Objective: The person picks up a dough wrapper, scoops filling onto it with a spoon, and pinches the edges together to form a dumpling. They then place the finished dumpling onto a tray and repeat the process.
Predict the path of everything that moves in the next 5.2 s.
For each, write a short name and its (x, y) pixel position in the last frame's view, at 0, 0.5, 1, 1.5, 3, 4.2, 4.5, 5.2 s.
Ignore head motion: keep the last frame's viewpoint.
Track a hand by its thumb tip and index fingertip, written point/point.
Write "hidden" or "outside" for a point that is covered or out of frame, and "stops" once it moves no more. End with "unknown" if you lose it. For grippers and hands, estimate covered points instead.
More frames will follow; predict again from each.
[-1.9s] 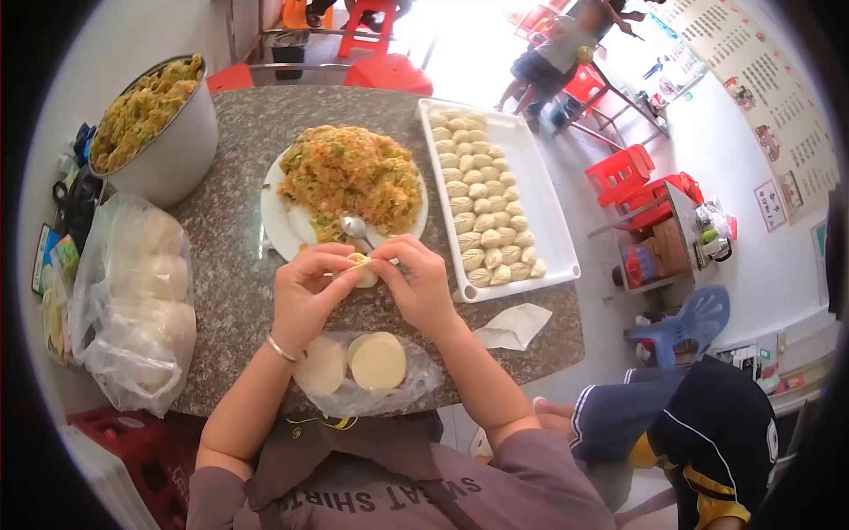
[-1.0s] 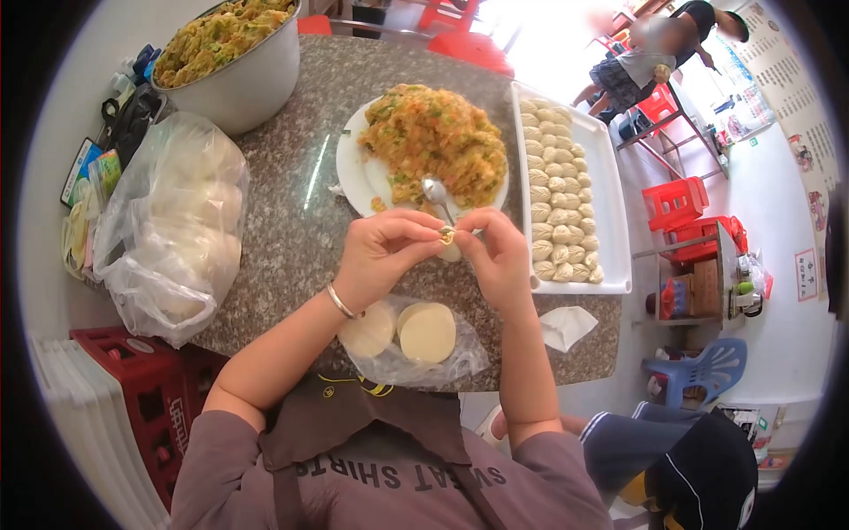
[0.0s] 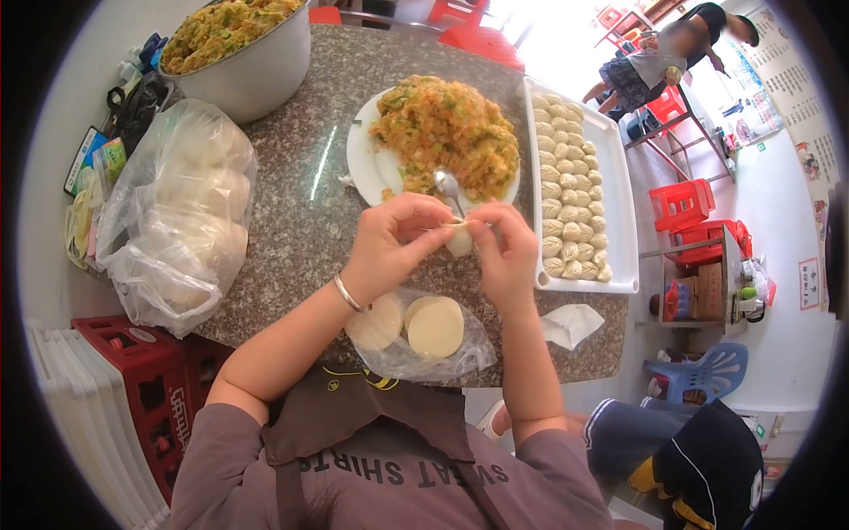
pleated dumpling: (458, 238) (454, 244) (458, 248) (451, 240) (458, 242) (437, 264) (592, 148) hidden
round dough wrapper / dumpling: (435, 326) (435, 326) (435, 326) (435, 326) (435, 326) (435, 326) (439, 327) (463, 279)
left hand: (446, 234)/(448, 223) (445, 239)/(447, 230) (445, 244)/(452, 236) (441, 227)/(446, 221) (463, 266)/(474, 213) (426, 330)/(422, 308) (441, 317)/(440, 309) (460, 279)/(463, 259)
right hand: (470, 223)/(473, 221) (462, 230)/(466, 227) (467, 232)/(470, 227) (466, 225)/(469, 227) (465, 254)/(465, 198) (441, 280)/(438, 248) (583, 159)/(593, 141) (600, 140)/(602, 128)

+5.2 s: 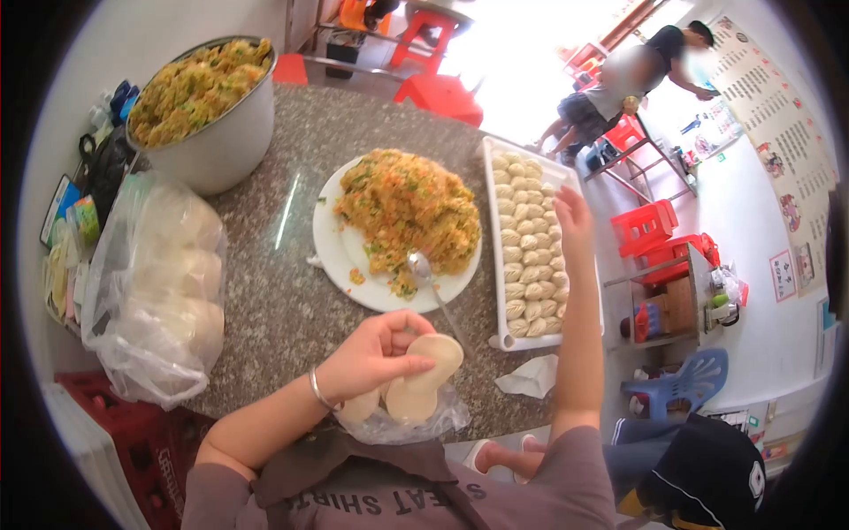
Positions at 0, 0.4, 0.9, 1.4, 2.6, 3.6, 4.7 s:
round dough wrapper / dumpling: (434, 359) (425, 343) (353, 354) (379, 334) (354, 316) (358, 311) (354, 322)
metal spoon: (438, 298) (438, 298) (414, 322) (416, 323) (387, 381) (410, 376) (372, 374)
left hand: (431, 361)/(432, 341) (418, 320)/(435, 321) (339, 339)/(361, 332) (350, 310)/(388, 307) (314, 282)/(364, 284) (323, 287)/(356, 280) (323, 294)/(357, 287)
right hand: (559, 200)/(561, 187) (450, 345)/(456, 311) (449, 327)/(444, 306) (454, 323)/(444, 302) (439, 354)/(422, 340) (448, 367)/(440, 349) (421, 370)/(409, 350)

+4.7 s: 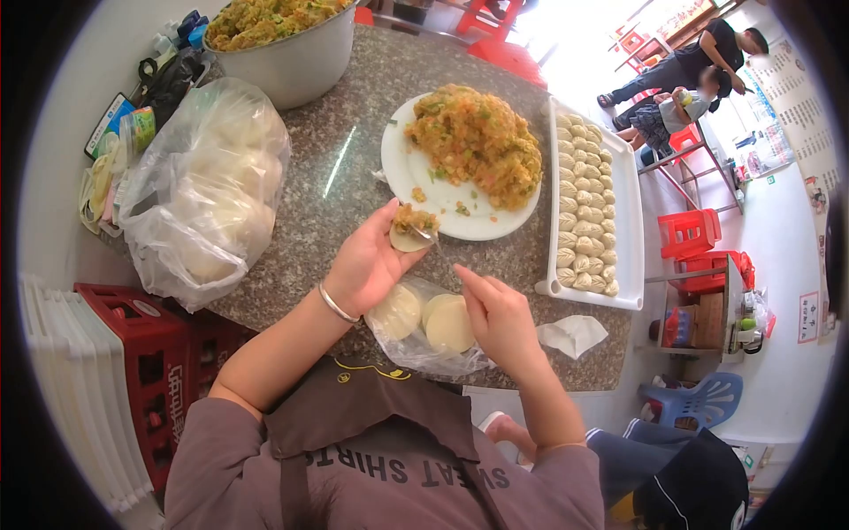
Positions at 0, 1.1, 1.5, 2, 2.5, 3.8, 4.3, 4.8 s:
round dough wrapper / dumpling: (413, 232) (438, 185) (434, 186) (436, 185) (433, 184) (464, 194) (479, 214) (473, 213)
metal spoon: (439, 249) (465, 217) (491, 201) (495, 203) (471, 214) hidden (488, 251) (488, 251)
left hand: (387, 199)/(419, 201) (417, 153)/(442, 161) (410, 155)/(441, 164) (414, 155)/(442, 160) (411, 153)/(441, 160) (458, 203)/(461, 178) (465, 225)/(472, 213) (463, 223)/(468, 213)
right hand: (469, 293)/(461, 272) (497, 253)/(492, 231) (506, 241)/(502, 221) (507, 239)/(505, 219) (496, 251)/(490, 228) (484, 223)/(486, 208) (493, 212)/(486, 210) (486, 219)/(485, 217)

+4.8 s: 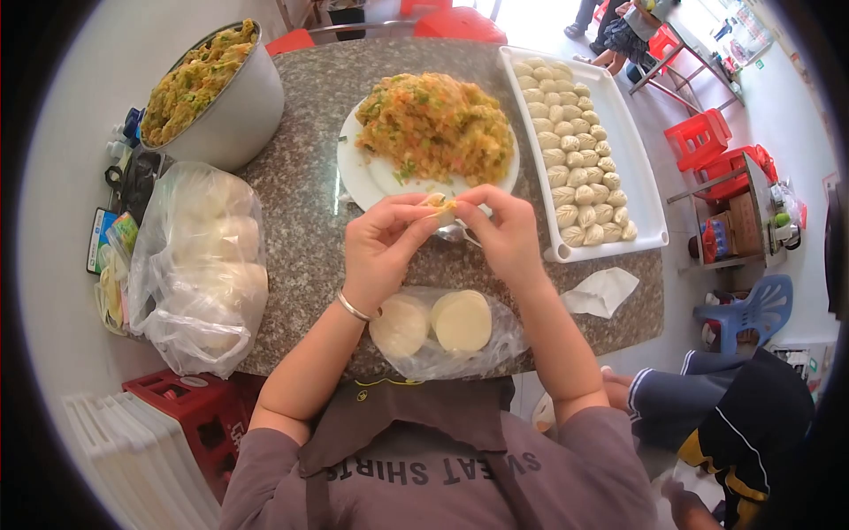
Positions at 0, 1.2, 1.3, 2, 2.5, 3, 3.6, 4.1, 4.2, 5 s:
round dough wrapper / dumpling: (439, 209) (447, 217) (451, 220) (452, 224) (448, 221) (448, 222) (450, 223) (451, 228) stops

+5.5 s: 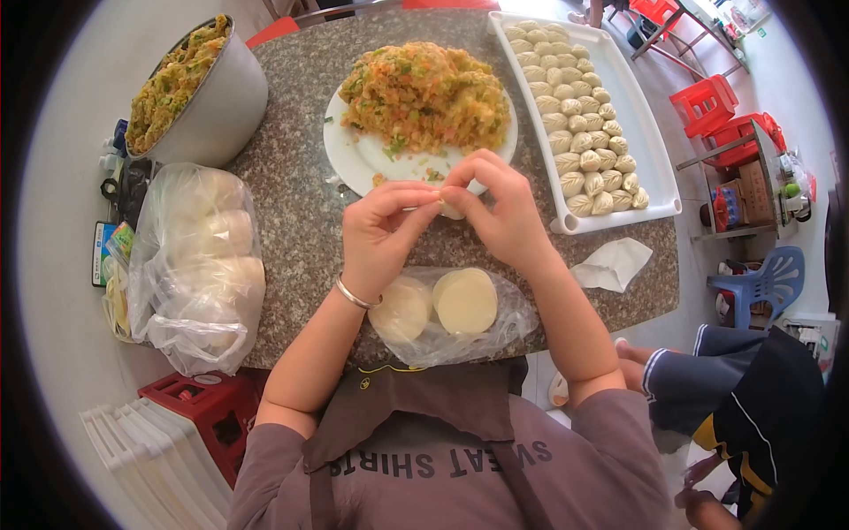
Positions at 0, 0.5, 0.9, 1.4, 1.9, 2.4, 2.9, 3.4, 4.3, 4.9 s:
round dough wrapper / dumpling: (450, 207) (447, 207) (444, 210) (441, 208) (449, 200) (443, 204) (574, 89) (580, 43) hidden hidden
round dough wrapper / dumpling: (466, 301) (466, 301) (466, 301) (466, 301) (466, 301) (466, 301) (466, 301) (470, 308) (359, 166) (339, 242)
metal spoon: (478, 220) (478, 220) (478, 220) (478, 220) (478, 220) (478, 220) (478, 220) (478, 220) (478, 220) (430, 162)
left hand: (431, 208)/(435, 196) (428, 206)/(429, 194) (428, 206)/(427, 195) (428, 201)/(429, 193) (422, 195)/(433, 179) (418, 191)/(437, 176) (473, 296)/(475, 280) (476, 299)/(473, 290) (325, 174)/(348, 147) (320, 244)/(331, 219)
right hand: (447, 193)/(455, 187) (448, 192)/(454, 189) (445, 193)/(450, 189) (444, 194)/(450, 193) (460, 177)/(459, 178) (447, 225)/(452, 139) (567, 98)/(573, 71) (572, 37)/(576, 40) (509, 242)/(496, 201) (481, 191)/(459, 164)

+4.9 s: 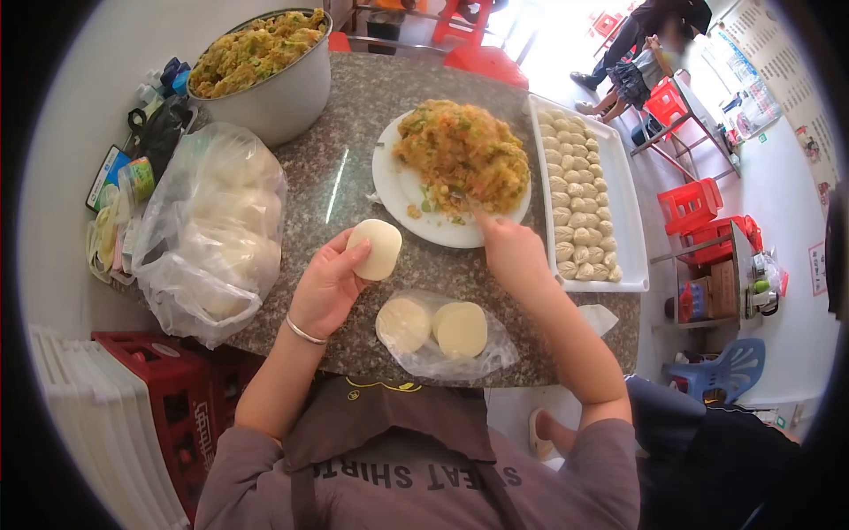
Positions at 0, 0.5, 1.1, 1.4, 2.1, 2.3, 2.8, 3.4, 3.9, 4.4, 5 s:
round dough wrapper / dumpling: (374, 249) (392, 248) (407, 243) (414, 244) (400, 221) (412, 214) (411, 212) (428, 203) (444, 193) (451, 206) (459, 218)
metal spoon: (470, 205) (465, 205) (446, 237) (436, 246) (446, 226) (467, 219) (453, 231) (467, 236) (481, 218) stops
left hand: (364, 244)/(376, 228) (379, 247)/(395, 232) (385, 227)/(406, 218) (391, 233)/(413, 226) (374, 211)/(396, 202) (385, 199)/(407, 193) (390, 189)/(422, 191) (407, 181)/(431, 181) (446, 199)/(444, 175) (447, 219)/(445, 194) (453, 227)/(457, 214)
right hand: (494, 241)/(481, 215) (481, 229)/(474, 210) (467, 272)/(458, 248) (461, 287)/(451, 263) (476, 269)/(461, 250) (485, 258)/(477, 238) (480, 259)/(469, 237) (499, 260)/(483, 251) (495, 242)/(488, 221) (471, 215)/(468, 207) (473, 224)/(478, 221)

